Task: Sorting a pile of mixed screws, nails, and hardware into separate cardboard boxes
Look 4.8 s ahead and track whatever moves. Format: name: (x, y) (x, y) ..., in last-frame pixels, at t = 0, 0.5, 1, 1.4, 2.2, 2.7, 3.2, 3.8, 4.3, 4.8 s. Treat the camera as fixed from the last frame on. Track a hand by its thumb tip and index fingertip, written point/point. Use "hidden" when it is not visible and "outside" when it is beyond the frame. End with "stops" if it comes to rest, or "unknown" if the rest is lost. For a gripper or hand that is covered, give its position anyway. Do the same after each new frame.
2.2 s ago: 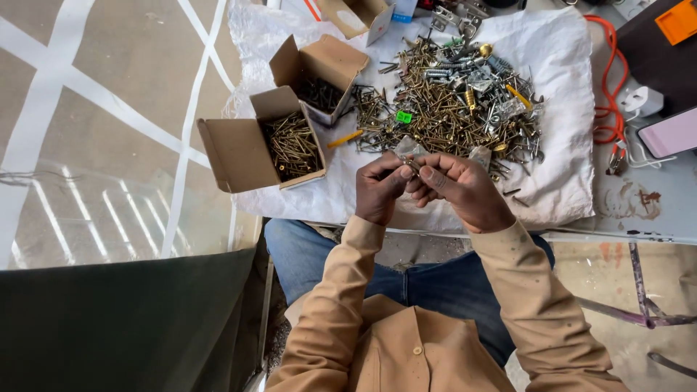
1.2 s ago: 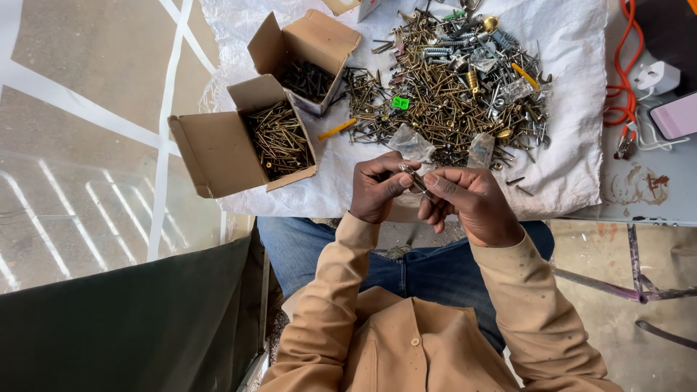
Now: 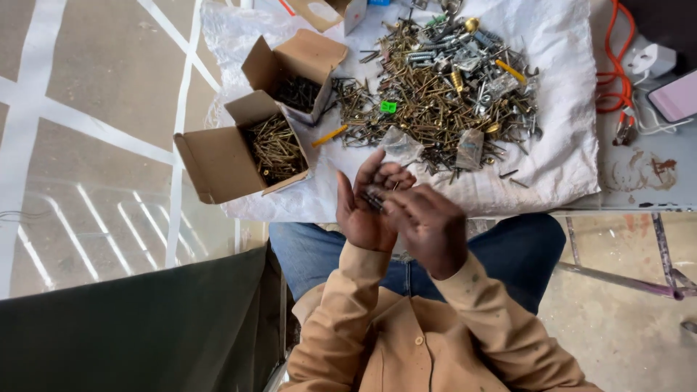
bunch of small metal bits: (372, 200) (402, 225) (418, 222) (446, 207) (438, 208) (451, 213) (452, 217) (455, 213) stops
left hand: (338, 178)/(381, 155) (372, 199)/(391, 227) (390, 201)/(420, 220) (440, 211)/(464, 201) (437, 211)/(446, 201) (448, 215)/(453, 198) (457, 225)/(456, 213) (448, 219)/(445, 209) (442, 219)/(440, 210) (454, 221)/(452, 212)
right hand: (384, 203)/(387, 193) (404, 237)/(410, 234) (426, 232)/(428, 228) (455, 221)/(436, 208) (457, 212)/(428, 224) (459, 215)/(439, 232) (457, 218)/(442, 222) (472, 216)/(451, 206) (471, 214)/(453, 208) (469, 211)/(455, 212)

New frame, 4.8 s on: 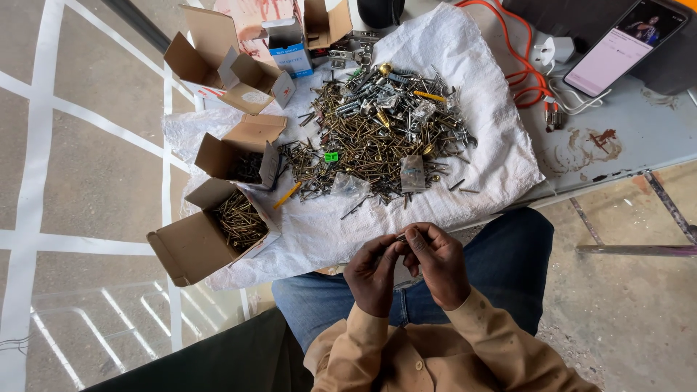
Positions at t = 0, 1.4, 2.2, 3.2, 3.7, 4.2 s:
small clear zip bag: (350, 186) (376, 242) (386, 255) (383, 248) (384, 247) (387, 260)
left hand: (399, 244)/(395, 237) (367, 248)/(370, 247) (394, 261)/(397, 251) (366, 245)/(390, 236) (372, 249)/(376, 235) (362, 253)/(370, 259)
right hand: (410, 232)/(401, 235) (401, 236)/(394, 230) (381, 242)/(377, 240) (390, 248)/(387, 236) (384, 250)/(383, 246) (388, 263)/(390, 249)

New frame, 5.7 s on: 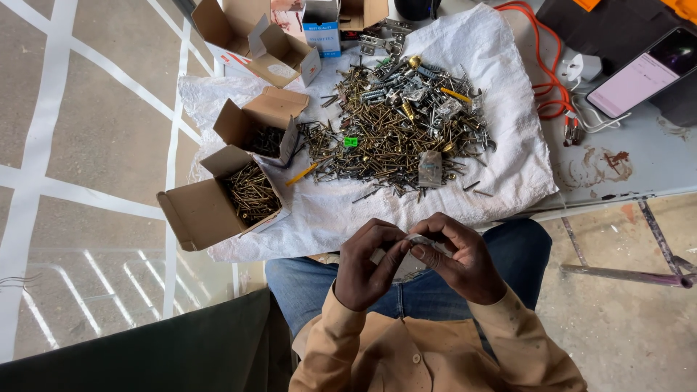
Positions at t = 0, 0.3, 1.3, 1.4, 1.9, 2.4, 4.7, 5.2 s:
small clear zip bag: (415, 241) (414, 245) (426, 257) (427, 257) (428, 265) (430, 268) hidden hidden
left hand: (408, 240)/(407, 241) (408, 244)/(407, 251) (421, 250)/(421, 253) (425, 250)/(425, 253) (420, 246)/(417, 249) (428, 253)/(424, 253) unknown
right hand: (413, 247)/(416, 239) (419, 248)/(416, 247) (438, 249)/(433, 247) (441, 250)/(436, 250) (442, 250)/(437, 249) (443, 250)/(444, 256) unknown

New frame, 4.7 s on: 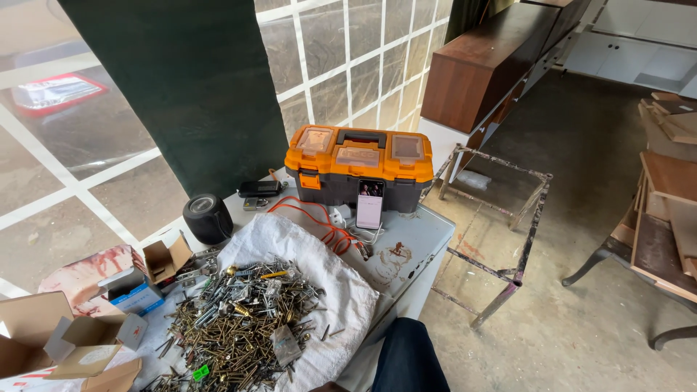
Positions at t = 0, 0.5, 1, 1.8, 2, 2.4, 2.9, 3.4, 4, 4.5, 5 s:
small clear zip bag: hidden hidden hidden outside outside (372, 311) (373, 269) (374, 275) stops
long thin metal drill bit: hidden hidden hidden hidden hidden hidden hidden hidden hidden (290, 309) (305, 286)

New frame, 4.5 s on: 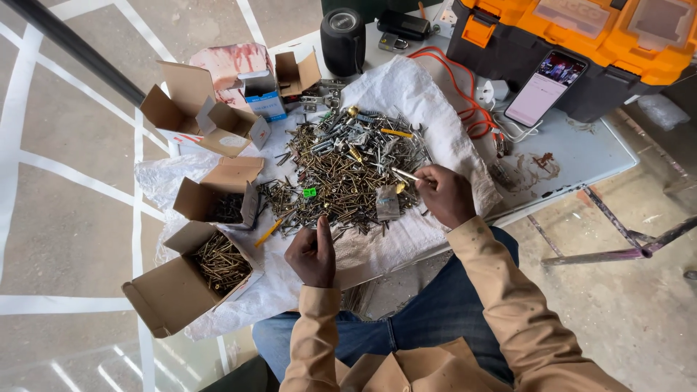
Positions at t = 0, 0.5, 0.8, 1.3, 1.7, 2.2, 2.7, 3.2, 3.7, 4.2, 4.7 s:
small cloudy plastic packet: (387, 203) (387, 203) (387, 203) (402, 183) (424, 171) (438, 142) hidden hidden hidden hidden hidden
long thin metal drill bit: (405, 174) (432, 157) stops
few black screws: (432, 211) (432, 211) (432, 211) (432, 211) (432, 211) (432, 211) (432, 208) (429, 213) (460, 195) (361, 254) (315, 249)
left hand: (321, 219)/(324, 247) (318, 220)/(323, 248) (318, 220)/(322, 248) (319, 223)/(322, 250) (319, 222)/(322, 251) (317, 222)/(321, 250) (310, 233)/(321, 259) (321, 252)/(326, 278) (330, 247)/(324, 243) (358, 257)/(352, 246) (309, 247)/(321, 248)
right hand: (418, 184)/(417, 177) (441, 158)/(439, 156) (418, 175)/(423, 166) (408, 183)/(406, 181) (436, 163)/(431, 172) (445, 158)/(453, 147) (441, 207)/(439, 202) (428, 212)/(423, 207) (457, 200)/(460, 198) (369, 254)/(370, 248) (385, 222)/(385, 220)

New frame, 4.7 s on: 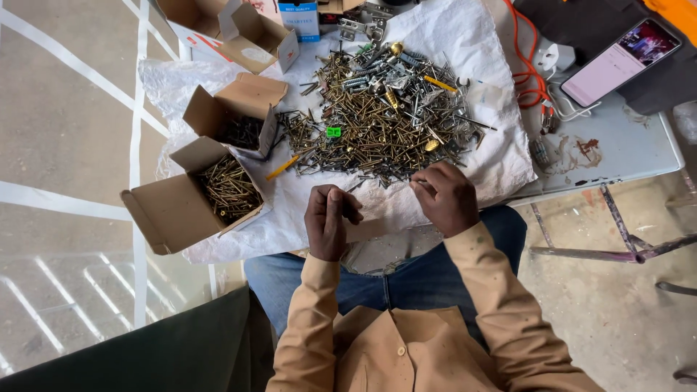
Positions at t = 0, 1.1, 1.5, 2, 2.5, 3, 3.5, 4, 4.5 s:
few black screws: (335, 196) (399, 190) (406, 191) (402, 194) (391, 194) (384, 192) (360, 190) (363, 192) (373, 193)
left hand: (333, 192)/(345, 196) (402, 193)/(398, 191) (408, 194)/(405, 194) (401, 198)/(399, 189) (393, 197)/(391, 186) (383, 194)/(380, 184) (357, 191)/(356, 188) (359, 192)/(356, 190) (368, 193)/(365, 188)
right hand: (415, 181)/(415, 179) (432, 173)/(428, 172) (409, 195)/(411, 188) (398, 196)/(402, 184) (392, 197)/(392, 188) (403, 188)/(397, 181) (414, 169)/(409, 160) (411, 168)/(412, 165) (427, 161)/(426, 156)

